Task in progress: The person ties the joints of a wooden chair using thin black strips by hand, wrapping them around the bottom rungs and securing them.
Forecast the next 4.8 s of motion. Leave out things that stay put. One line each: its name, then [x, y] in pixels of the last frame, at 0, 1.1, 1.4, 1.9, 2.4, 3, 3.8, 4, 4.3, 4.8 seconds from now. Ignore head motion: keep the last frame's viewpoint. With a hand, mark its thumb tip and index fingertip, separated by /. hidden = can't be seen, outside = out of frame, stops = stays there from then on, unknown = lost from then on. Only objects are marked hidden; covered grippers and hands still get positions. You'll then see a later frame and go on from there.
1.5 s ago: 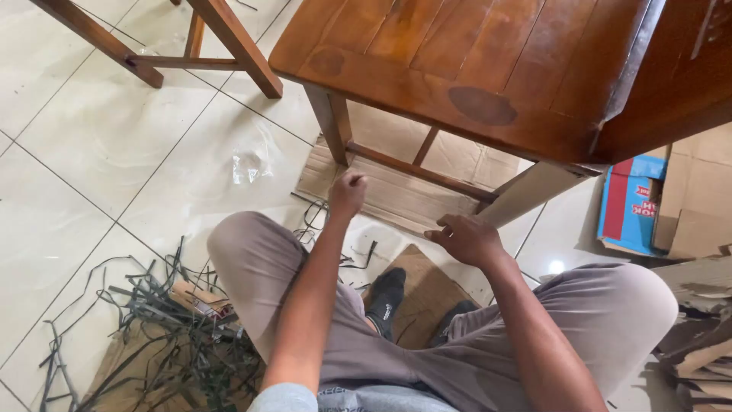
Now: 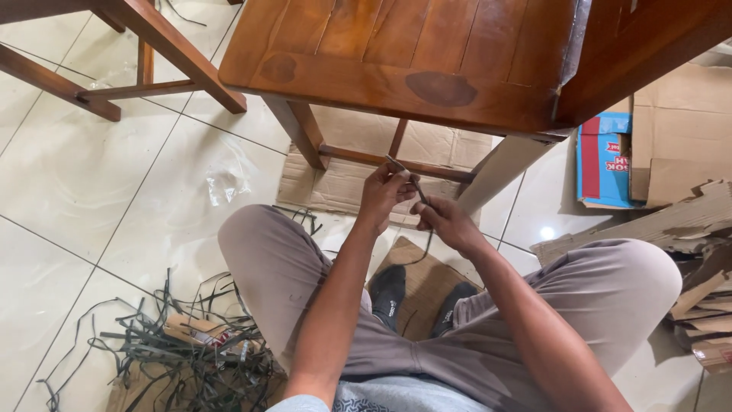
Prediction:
thin black tying strip: [420, 195] [555, 166] [552, 157] [527, 163] [530, 160] [530, 156] [529, 150] [530, 151] [535, 153] [513, 156]
left hand: [407, 172]/[404, 173] [484, 205]/[469, 191] [514, 184]/[488, 138] [497, 168]/[503, 133] [484, 151]/[497, 145] [482, 129]/[480, 131] [493, 147]/[490, 151] [496, 154]/[494, 154] [497, 153]/[495, 156] [506, 162]/[503, 163]
right hand: [420, 206]/[415, 215] [572, 185]/[569, 174] [548, 152]/[541, 147] [500, 152]/[517, 138] [498, 145]/[522, 140] [493, 148]/[513, 133] [504, 142]/[529, 138] [504, 140]/[524, 145] [539, 151]/[539, 137] [519, 169]/[517, 161]

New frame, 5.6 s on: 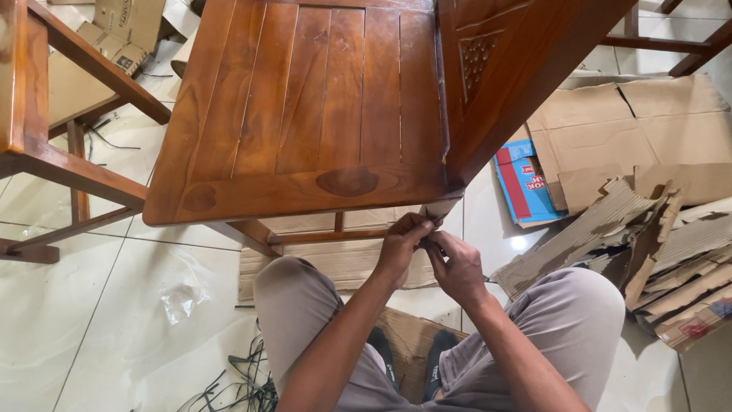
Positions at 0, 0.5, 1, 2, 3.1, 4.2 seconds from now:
thin black tying strip: [432, 227] [424, 232] [413, 237] [422, 234] [446, 222] [408, 219]
left hand: [434, 221]/[430, 225] [427, 223]/[423, 225] [416, 218]/[414, 223] [426, 233]/[427, 233] [425, 224]/[425, 227] [411, 233]/[416, 231]
right hand: [428, 242]/[424, 243] [423, 245]/[422, 245] [438, 223]/[455, 211] [420, 214]/[446, 203] [447, 219]/[443, 214] [403, 225]/[398, 218]

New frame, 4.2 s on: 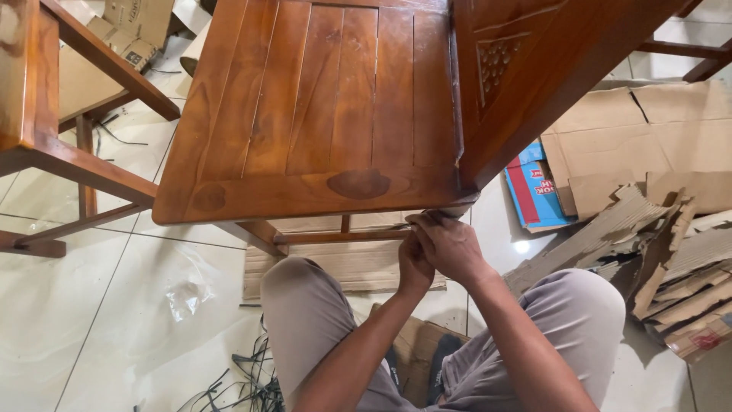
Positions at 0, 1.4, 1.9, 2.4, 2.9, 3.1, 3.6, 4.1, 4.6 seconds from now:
thin black tying strip: [421, 222] [448, 214] [450, 216] [450, 216] [452, 217] [454, 216] stops
left hand: [424, 236]/[429, 234] [428, 206]/[431, 210] [435, 202]/[439, 211] [433, 199]/[437, 210] [422, 208]/[425, 215] [419, 211]/[420, 217] [425, 218]/[428, 222] [410, 214]/[416, 214] [447, 233]/[448, 227]
right hand: [417, 229]/[412, 221] [475, 184]/[467, 171] [470, 158]/[466, 152] [472, 156]/[483, 141] [489, 173]/[500, 171] [503, 189]/[509, 183] [474, 222]/[471, 215] [482, 225]/[474, 216] [479, 231]/[476, 223]

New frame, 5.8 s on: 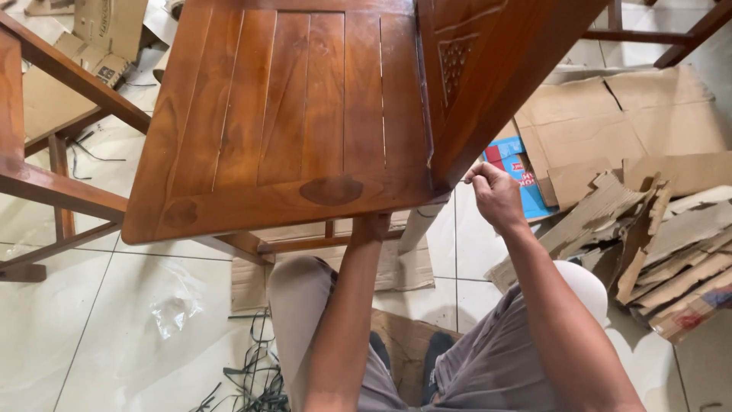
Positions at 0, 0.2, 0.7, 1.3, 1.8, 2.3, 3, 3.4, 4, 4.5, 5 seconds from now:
left hand: [375, 190]/[381, 190] [370, 208]/[376, 207] [401, 233]/[405, 228] [430, 235]/[431, 234] [435, 239]/[434, 236] [429, 237]/[429, 230] [420, 229]/[421, 234] [420, 224]/[422, 232] [423, 225]/[421, 226] [423, 225]/[419, 226] [429, 233]/[427, 228]
right hand: [478, 183]/[465, 180] [472, 206]/[459, 202] [457, 232]/[448, 217] [435, 245]/[429, 242] [426, 229]/[429, 226] [431, 226]/[433, 224] [431, 229]/[426, 225] [432, 229]/[428, 227] [432, 229]/[432, 225] [431, 228]/[426, 226] [433, 229]/[433, 227]

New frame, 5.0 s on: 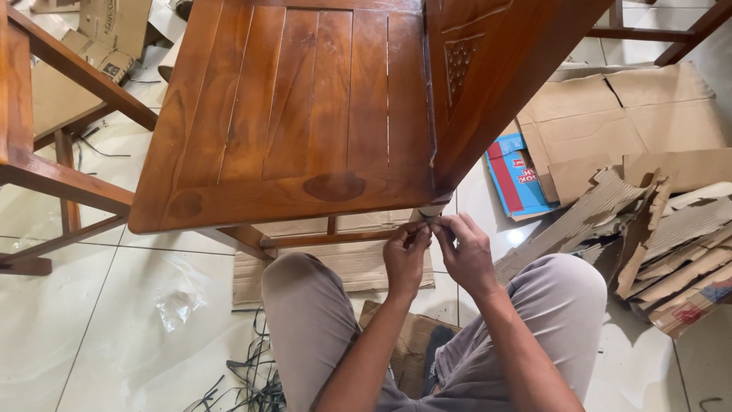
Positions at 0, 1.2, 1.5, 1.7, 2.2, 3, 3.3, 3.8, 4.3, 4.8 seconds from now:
thin black tying strip: [429, 219] [431, 216] [432, 218] [432, 218] [432, 215] [433, 219] [436, 220] [439, 220] [448, 224] [445, 216]
left hand: [429, 231]/[428, 227] [431, 233]/[433, 235] [430, 233]/[433, 236] [427, 232]/[429, 235] [429, 232]/[432, 232] [436, 226]/[437, 225] [444, 229]/[444, 228] [431, 222]/[440, 221] [431, 210]/[444, 211] [434, 210]/[441, 208]
right hand: [434, 226]/[434, 225] [443, 223]/[441, 227] [445, 229]/[440, 235] [448, 223]/[447, 228] [446, 217]/[446, 220] [440, 227]/[440, 220] stops

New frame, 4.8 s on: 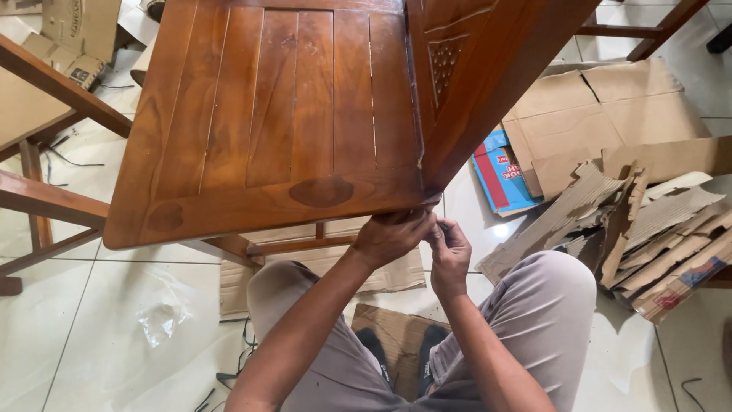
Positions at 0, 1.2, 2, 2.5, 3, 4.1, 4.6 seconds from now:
left hand: [426, 214]/[432, 211] [425, 218]/[423, 219] [427, 217]/[418, 220] [427, 216]/[416, 221] [428, 226]/[426, 225] stops

